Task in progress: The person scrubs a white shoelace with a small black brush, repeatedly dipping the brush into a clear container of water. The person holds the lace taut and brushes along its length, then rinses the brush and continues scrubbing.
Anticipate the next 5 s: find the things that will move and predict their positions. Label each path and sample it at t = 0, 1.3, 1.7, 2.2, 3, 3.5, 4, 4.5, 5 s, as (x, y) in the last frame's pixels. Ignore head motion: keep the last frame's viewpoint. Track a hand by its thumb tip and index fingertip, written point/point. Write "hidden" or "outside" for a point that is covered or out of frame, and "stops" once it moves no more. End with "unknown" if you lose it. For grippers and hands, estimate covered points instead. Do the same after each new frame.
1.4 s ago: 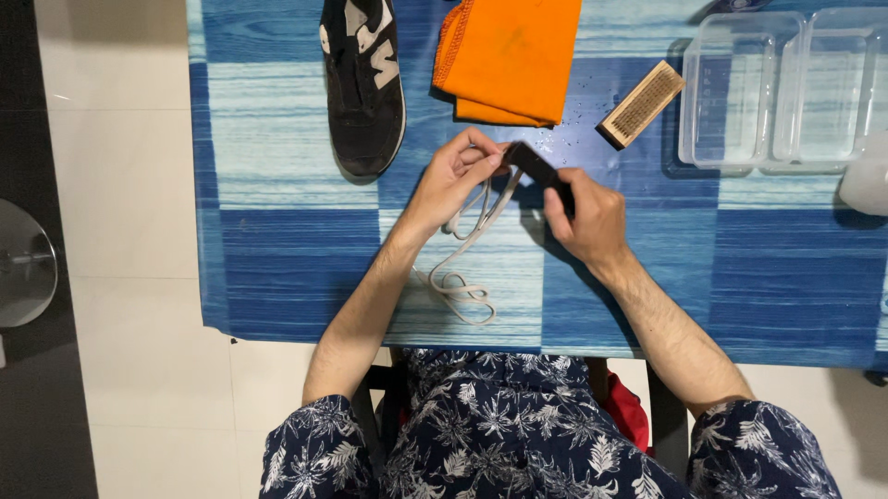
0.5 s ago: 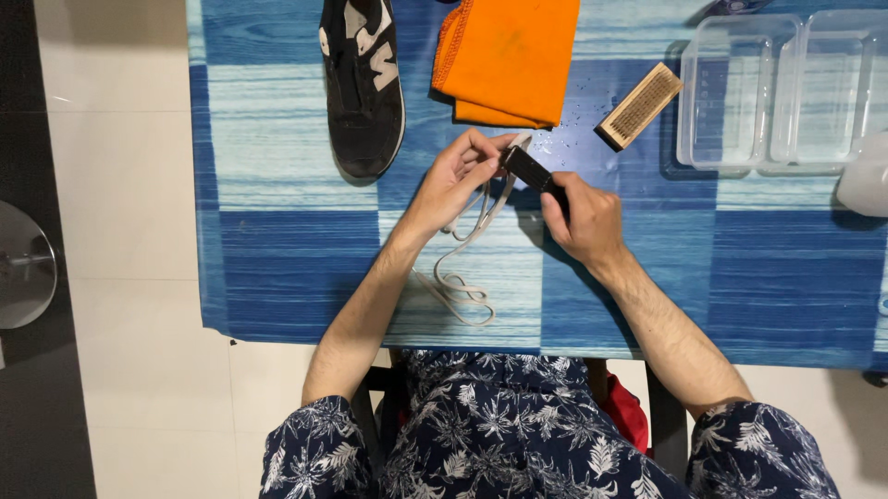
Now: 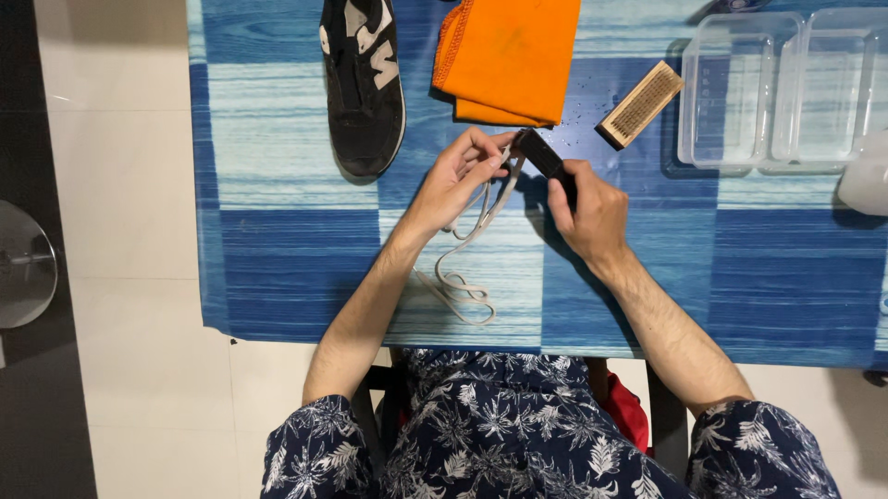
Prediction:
small black brush: (547, 161) (541, 168) (542, 165) (551, 152) (545, 160) (560, 147) (555, 158) (545, 163) (538, 174)
left hand: (500, 161)/(501, 156) (502, 160)/(502, 158) (502, 161)/(503, 158) (498, 156)/(501, 151) (503, 163)/(502, 161) (478, 139)/(482, 151) (505, 182)/(513, 174) (501, 162)/(511, 147) (502, 171)/(515, 142)
right hand: (554, 184)/(561, 175) (554, 187)/(560, 179) (553, 187)/(558, 179) (557, 181)/(562, 171) (555, 182)/(562, 176) (576, 170)/(571, 168) (569, 180)/(567, 176) (553, 187)/(559, 179) (553, 188)/(559, 179)

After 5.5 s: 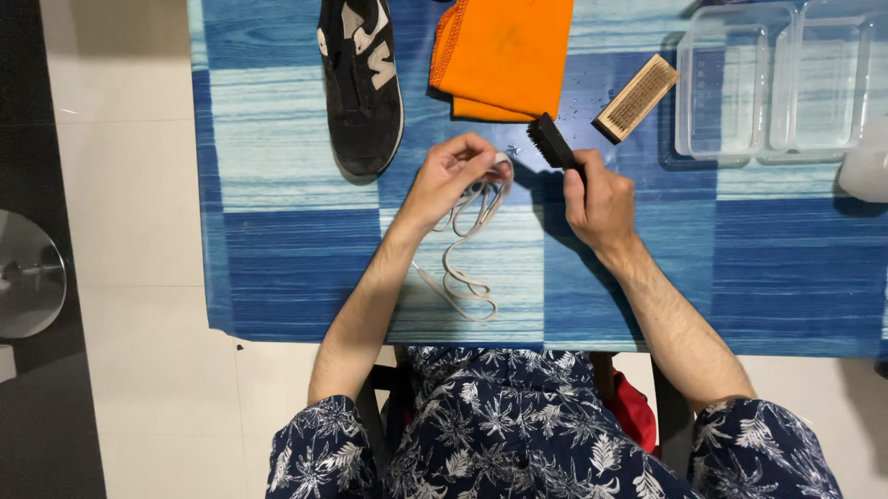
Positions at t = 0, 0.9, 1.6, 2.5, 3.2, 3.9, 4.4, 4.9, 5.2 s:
small black brush: (556, 147) (567, 158) (750, 177) (862, 132) (838, 131) (850, 123) (771, 118) (589, 132) (550, 128)
white shoelace: (475, 229) (474, 235) (523, 237) (551, 228) (553, 231) (545, 234) (522, 233) (500, 216) (484, 214)
left hand: (496, 157)/(506, 154) (511, 162)/(515, 167) (602, 128)/(583, 139) (645, 143)/(643, 148) (648, 145)/(646, 151) (630, 139)/(630, 143) (558, 131)/(561, 133) (506, 125)/(511, 121) (497, 121)/(503, 109)
right hand: (574, 169)/(567, 167) (590, 171)/(569, 179) (767, 197)/(731, 202) (859, 148)/(877, 142) (841, 142)/(856, 137) (862, 155)/(841, 155) (777, 161)/(754, 155) (611, 163)/(594, 158) (566, 149)/(555, 145)

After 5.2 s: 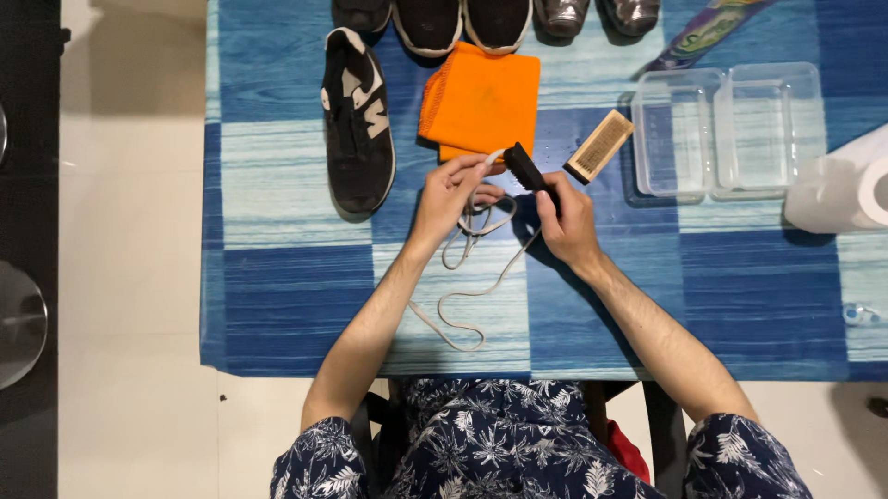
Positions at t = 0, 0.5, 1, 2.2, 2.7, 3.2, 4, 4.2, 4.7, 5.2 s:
small black brush: (529, 173) (518, 188) (520, 184) (521, 190) (521, 191) (526, 184) (531, 183) (522, 187) (532, 178) (534, 179)
left hand: (482, 167)/(487, 158) (481, 181)/(489, 163) (483, 188)/(489, 164) (484, 191)/(494, 174) (485, 189)/(491, 181) (483, 192)/(482, 190) stops
right hand: (544, 191)/(534, 188) (531, 206)/(532, 196) (531, 204)/(535, 194) (529, 211)/(535, 199) (532, 208)/(536, 201) (537, 205)/(538, 197) (540, 202)/(546, 194) (530, 208)/(536, 199) (541, 201)/(546, 191) (546, 199)/(550, 192)

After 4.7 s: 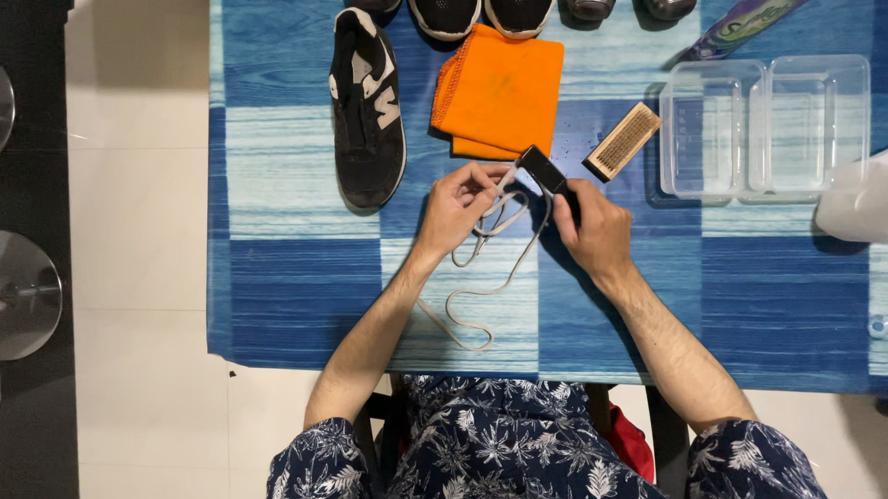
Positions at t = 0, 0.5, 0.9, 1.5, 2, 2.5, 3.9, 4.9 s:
small black brush: (548, 175) (551, 176) (554, 170) (543, 187) (543, 189) (532, 195) (540, 189) (545, 184)
left hand: (498, 191)/(496, 189) (496, 190)/(494, 190) (499, 193)/(498, 191) (487, 173)/(487, 187) (502, 192)/(505, 179) (497, 185)/(501, 170) (498, 185)/(500, 169) (502, 190)/(502, 180)
right hand: (556, 199)/(562, 189) (562, 197)/(567, 190) (561, 197)/(566, 190) (555, 206)/(559, 202) (553, 207)/(559, 201) (542, 215)/(549, 203) (547, 210)/(556, 202) (553, 205)/(560, 196)

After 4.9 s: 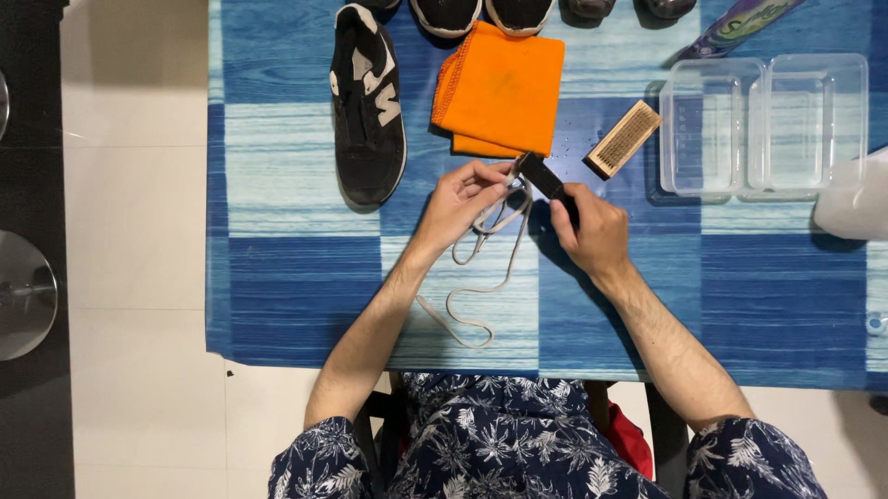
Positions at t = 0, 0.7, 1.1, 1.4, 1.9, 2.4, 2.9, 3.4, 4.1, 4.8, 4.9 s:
left hand: (504, 187)/(504, 178) (503, 187)/(502, 178) (501, 184)/(503, 175) (502, 184)/(502, 176) (500, 186)/(500, 182) (501, 188)/(499, 181) (503, 187)/(501, 180) (502, 186)/(502, 183) (500, 186)/(500, 183) (493, 178)/(488, 185) (496, 181)/(484, 185)

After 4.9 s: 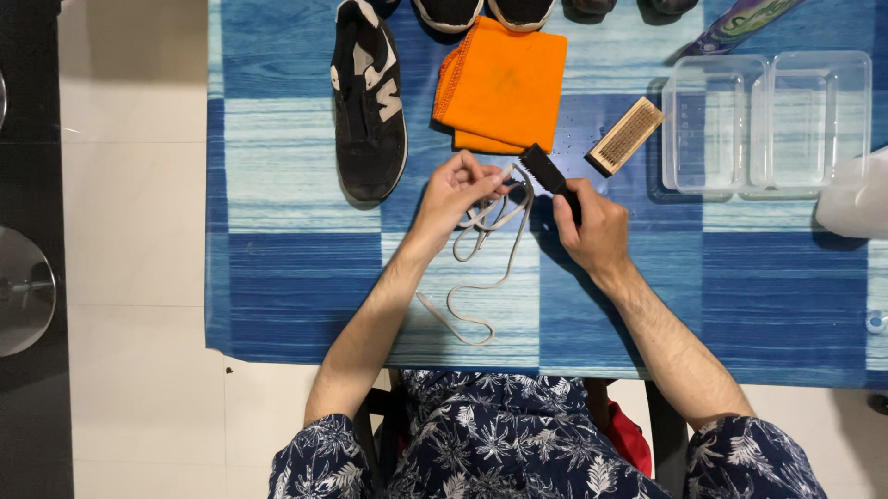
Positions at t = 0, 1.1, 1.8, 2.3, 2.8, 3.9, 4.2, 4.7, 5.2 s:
small black brush: (549, 175) (536, 185) (535, 188) (539, 177) (535, 187) (536, 184) (534, 190) (537, 181) (548, 175)
left hand: (498, 178)/(485, 182) (500, 179)/(501, 162) (500, 183)/(502, 164) (500, 182)/(502, 164) (498, 181)/(499, 159) (504, 185)/(496, 173) (505, 187)/(492, 183) stops

